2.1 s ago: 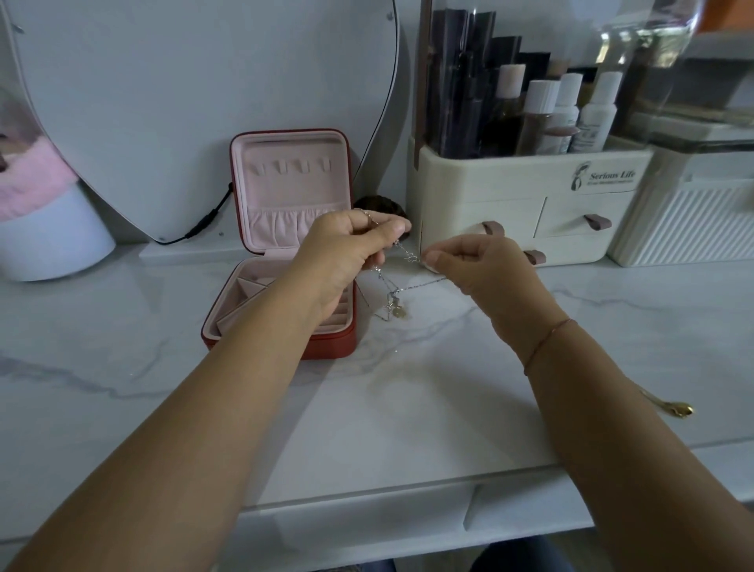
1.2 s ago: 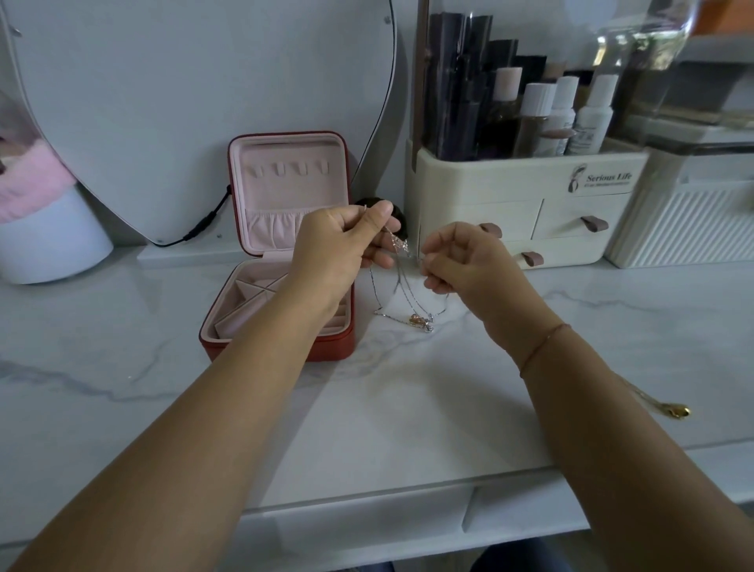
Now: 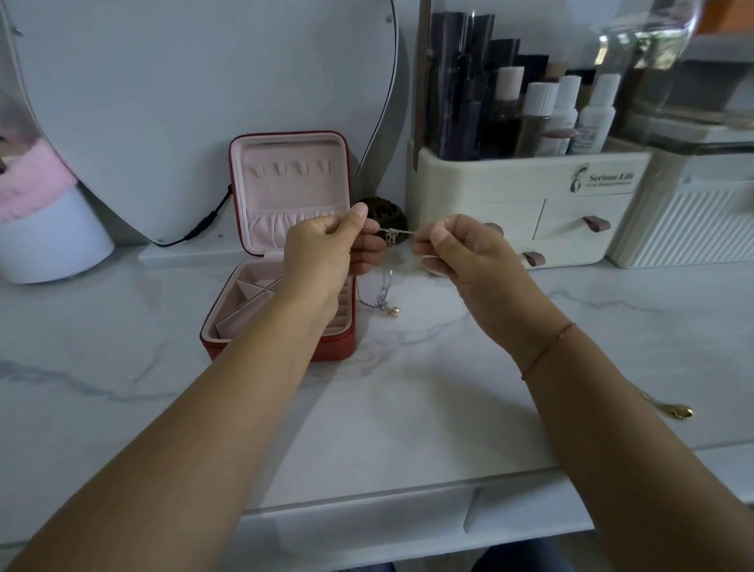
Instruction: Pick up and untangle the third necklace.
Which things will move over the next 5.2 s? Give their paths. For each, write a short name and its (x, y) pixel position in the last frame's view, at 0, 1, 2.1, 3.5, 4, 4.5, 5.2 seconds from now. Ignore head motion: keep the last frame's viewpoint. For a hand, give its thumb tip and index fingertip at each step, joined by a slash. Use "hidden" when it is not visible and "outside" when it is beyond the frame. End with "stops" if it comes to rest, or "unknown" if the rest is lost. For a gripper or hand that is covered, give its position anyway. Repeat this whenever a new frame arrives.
silver necklace with rose-gold bead pendant: (389, 274) (412, 277) (427, 241) (411, 278) (416, 280) (404, 279) (414, 278)
thin silver necklace with small silver charm: (381, 300) (417, 284) (423, 297) (389, 316) (410, 315) stops
left hand: (362, 204)/(376, 225) (274, 197)/(292, 209) (436, 321)/(437, 295) (402, 235)/(397, 242) (424, 241)/(430, 240) (411, 237)/(412, 232) (404, 240)/(419, 232)
right hand: (432, 231)/(419, 239) (514, 223)/(510, 222) (422, 137)/(413, 131) (428, 217)/(413, 223) (423, 216)/(405, 221) (412, 239)/(405, 227) (420, 232)/(417, 238)

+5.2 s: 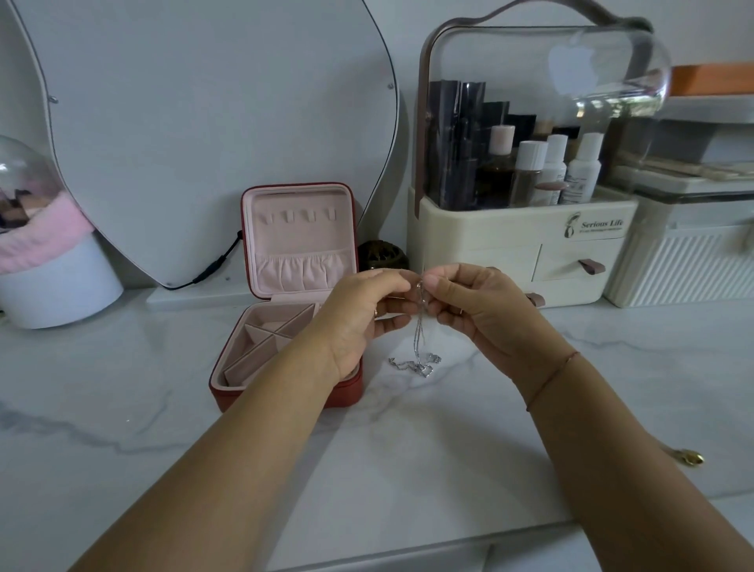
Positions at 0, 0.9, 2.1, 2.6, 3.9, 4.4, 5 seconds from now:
silver necklace with rose-gold bead pendant: (419, 323) (422, 330) (423, 326) (418, 327) (417, 261) (406, 306) (430, 315)
thin silver necklace with small silver charm: (416, 362) (416, 364) (417, 363) (415, 363) (446, 345) (447, 336) (426, 354)
left hand: (410, 286)/(423, 279) (429, 292)/(431, 290) (430, 299)/(425, 294) (416, 298)/(422, 307) (338, 235)/(338, 244) (369, 252)/(371, 264) (430, 293)/(438, 281)
right hand: (425, 279)/(422, 284) (425, 277)/(429, 287) (425, 287)/(421, 279) (420, 298)/(415, 288) (475, 274)/(477, 276) (472, 277)/(465, 274) (432, 276)/(429, 273)

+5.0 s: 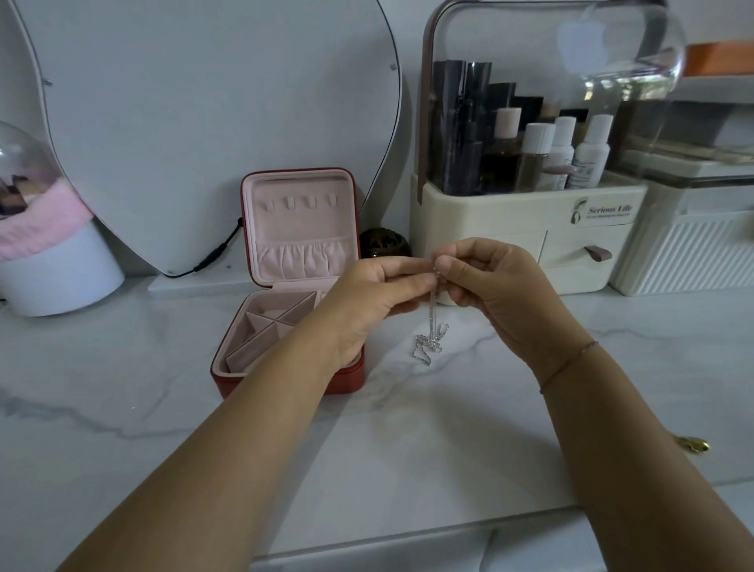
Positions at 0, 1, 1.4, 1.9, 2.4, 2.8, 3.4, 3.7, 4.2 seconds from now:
silver necklace with rose-gold bead pendant: (432, 302) (428, 300) (410, 256) (396, 298) (428, 302) (419, 296) (417, 298) (413, 303) (429, 277)
thin silver necklace with small silver charm: (429, 341) (428, 340) (438, 336) (442, 331) (427, 346) (413, 353) (396, 353) (403, 351) (388, 356)
left hand: (433, 280)/(441, 267) (425, 263)/(434, 272) (330, 198)/(336, 210) (376, 225)/(374, 269) (433, 280)/(438, 274) (426, 275)/(427, 276) (413, 254)/(413, 268) (415, 263)/(430, 284) (418, 249)/(409, 273)
right hand: (435, 262)/(431, 259) (438, 269)/(435, 268) (468, 264)/(453, 261) (467, 245)/(456, 249) (439, 253)/(432, 259) (444, 256)/(435, 262) (435, 268)/(436, 263) (441, 258)/(439, 254) (454, 258)/(430, 267)

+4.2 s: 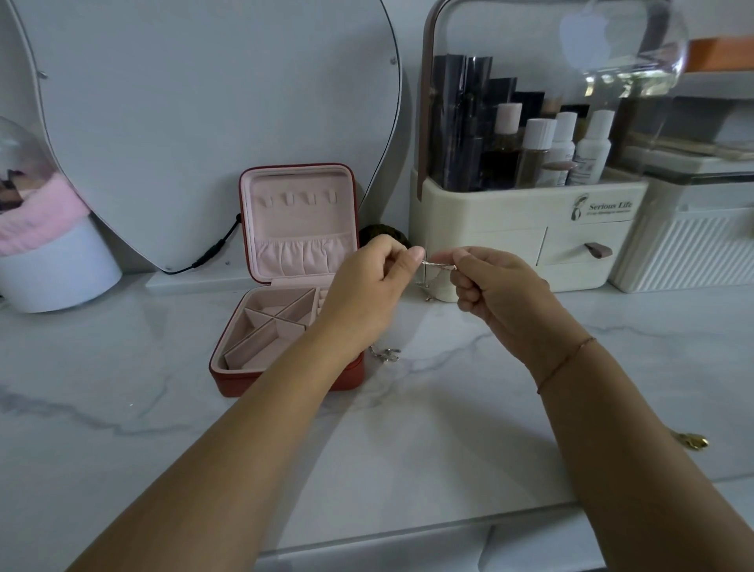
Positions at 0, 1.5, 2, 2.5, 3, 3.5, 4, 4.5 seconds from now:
silver necklace with rose-gold bead pendant: (429, 274) (431, 291) (426, 285) (425, 287) (426, 309) (418, 299) (409, 300) (419, 268)
thin silver necklace with small silver charm: (388, 353) (388, 354) (385, 355) (384, 354) (397, 351) (399, 351) (401, 351) (430, 326)
left hand: (418, 245)/(409, 269) (419, 269)/(428, 297) (419, 258)/(425, 265) (415, 259)/(422, 261) (438, 278)/(437, 273) (415, 261)/(425, 264) (408, 240)/(415, 256) (378, 214)/(390, 211)
right hand: (454, 254)/(430, 264) (454, 258)/(431, 239) (436, 261)/(418, 273) (430, 260)/(435, 273) (438, 252)/(436, 245) (431, 259)/(433, 256) (422, 273)/(415, 267) (437, 270)/(430, 271)

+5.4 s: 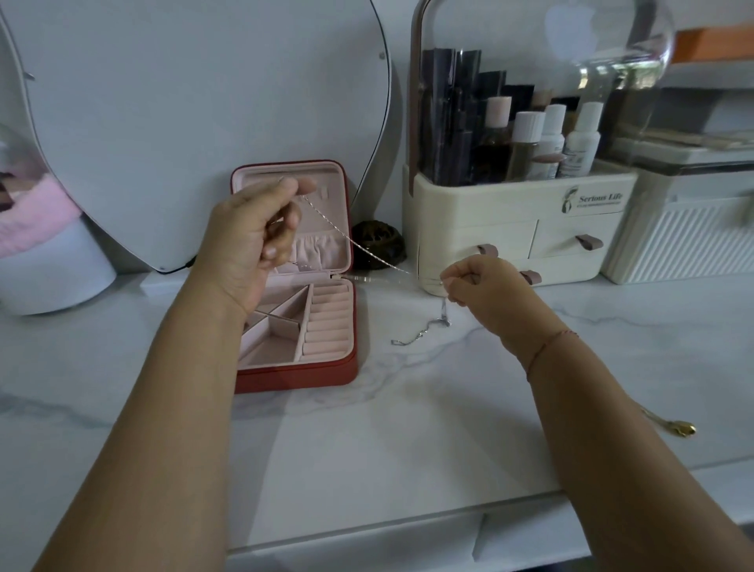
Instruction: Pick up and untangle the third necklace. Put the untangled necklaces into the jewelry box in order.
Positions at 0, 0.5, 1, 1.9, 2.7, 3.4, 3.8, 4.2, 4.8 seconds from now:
silver necklace with rose-gold bead pendant: (368, 252) (381, 258) (365, 299) (435, 357) (517, 378) (527, 404) stops
thin silver necklace with small silver charm: (434, 322) (429, 330) (429, 330) (429, 330) (429, 330) (450, 328) (425, 331) (384, 320) (397, 324)
left hand: (291, 183)/(315, 186) (324, 212)/(339, 220) (283, 171)/(290, 183) (401, 248)/(404, 255) (445, 284)/(447, 275) (443, 326)/(436, 329) (432, 303)/(434, 315) (399, 293)/(402, 280) (376, 332)/(384, 328)
right hand: (452, 276)/(441, 280) (470, 233)/(460, 242) (432, 352)/(427, 350) (489, 444)/(484, 444) (582, 476)/(559, 444) (642, 448)/(616, 395) (524, 321)/(504, 300) (407, 319)/(397, 315) (421, 304)/(415, 281)

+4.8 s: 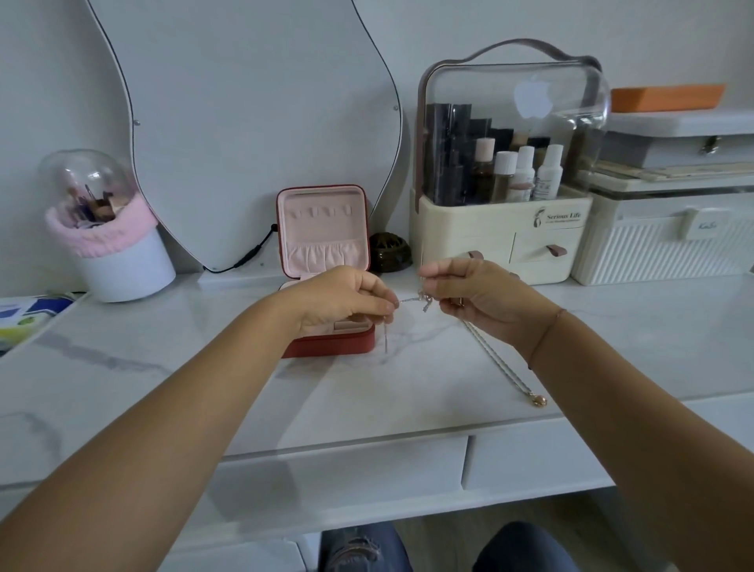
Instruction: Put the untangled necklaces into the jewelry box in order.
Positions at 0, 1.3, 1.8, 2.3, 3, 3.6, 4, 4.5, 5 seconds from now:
thin silver necklace with small silver charm: (406, 303) (413, 284) (415, 275) (387, 277) (401, 264) (368, 237) (318, 247) (309, 254) (306, 268)
left hand: (391, 310)/(397, 307) (384, 258)/(382, 267) (383, 247)/(381, 257) (364, 203)/(359, 230) (407, 169)/(406, 189) (322, 170)/(321, 187) (293, 195)/(291, 203) (290, 214)/(283, 228) (288, 218)/(288, 241)
right hand: (424, 290)/(420, 273) (429, 284)/(419, 294) (431, 274)/(431, 290) (449, 265)/(439, 280) (428, 247)/(409, 251) (327, 173)/(331, 182) (309, 196)/(317, 199) (310, 212)/(315, 219) (295, 254)/(287, 268)

